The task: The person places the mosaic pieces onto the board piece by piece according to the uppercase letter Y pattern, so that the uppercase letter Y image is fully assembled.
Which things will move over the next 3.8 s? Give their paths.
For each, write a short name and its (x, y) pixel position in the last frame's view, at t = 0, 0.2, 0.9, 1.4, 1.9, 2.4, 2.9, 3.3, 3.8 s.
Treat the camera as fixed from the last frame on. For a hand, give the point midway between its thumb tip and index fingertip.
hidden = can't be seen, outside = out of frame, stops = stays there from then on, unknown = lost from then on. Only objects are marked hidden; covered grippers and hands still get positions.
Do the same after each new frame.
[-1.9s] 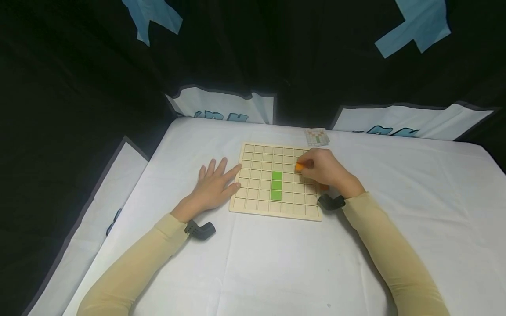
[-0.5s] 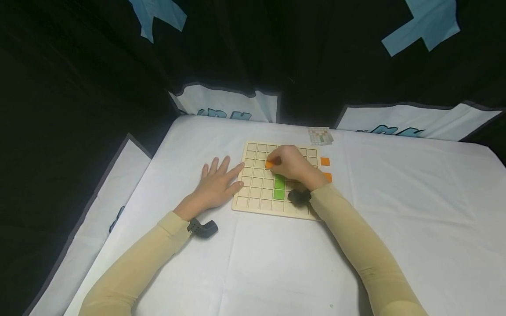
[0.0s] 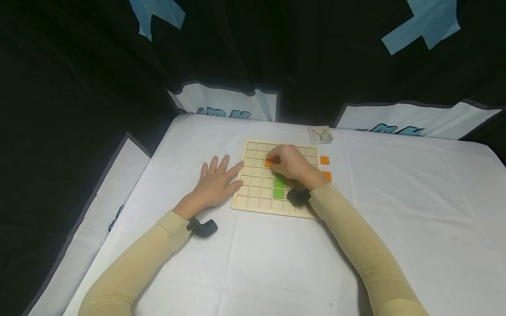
right hand: (262, 163) (262, 163) (263, 162) (268, 160) (291, 159) (320, 167) (322, 169) (320, 171) (317, 171)

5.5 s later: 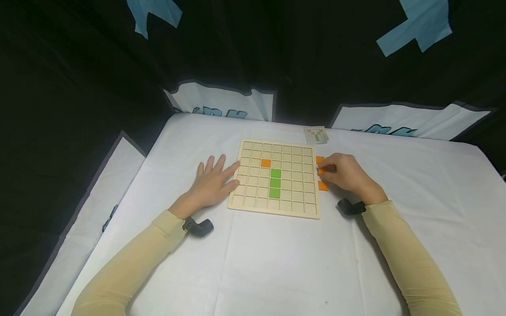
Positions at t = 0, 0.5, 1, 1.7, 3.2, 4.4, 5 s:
orange square mosaic tile: (321, 172) (305, 164) (279, 153) (256, 153) stops
right hand: (313, 171) (297, 164) (270, 154) (250, 154) (250, 156) (267, 160) (302, 156)

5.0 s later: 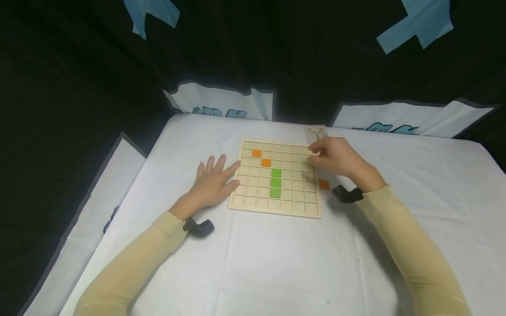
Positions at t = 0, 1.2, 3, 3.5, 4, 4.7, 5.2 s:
orange square mosaic tile: (324, 184) (324, 184) (324, 185) (324, 182) (315, 170) (289, 160) (284, 162)
right hand: (302, 155) (317, 178) (316, 185) (316, 182) (308, 171) (282, 161) (277, 161)

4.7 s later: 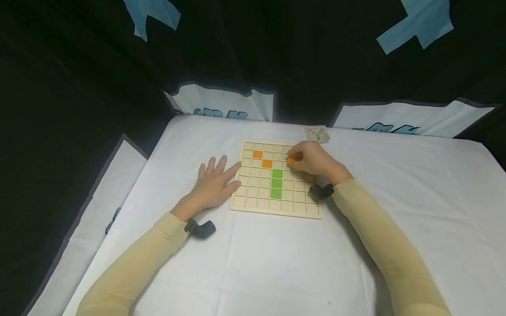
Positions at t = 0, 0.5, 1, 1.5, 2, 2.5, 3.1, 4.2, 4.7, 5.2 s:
right hand: (282, 161) (278, 162) (280, 163) (280, 163) (281, 163) (281, 165) (287, 160) (315, 154) (314, 158) (314, 159)

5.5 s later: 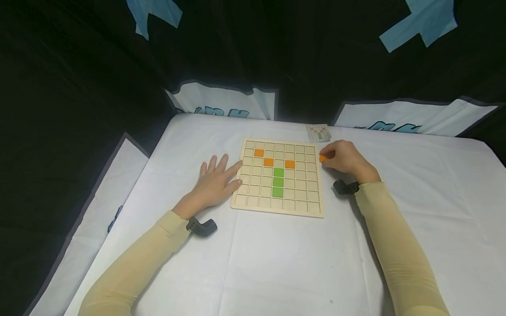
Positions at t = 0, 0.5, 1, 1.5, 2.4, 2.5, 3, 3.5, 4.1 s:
orange square mosaic tile: (323, 158) (324, 155) (315, 152) (305, 154) (298, 155) stops
right hand: (316, 159) (317, 155) (309, 152) (298, 154) (292, 154) stops

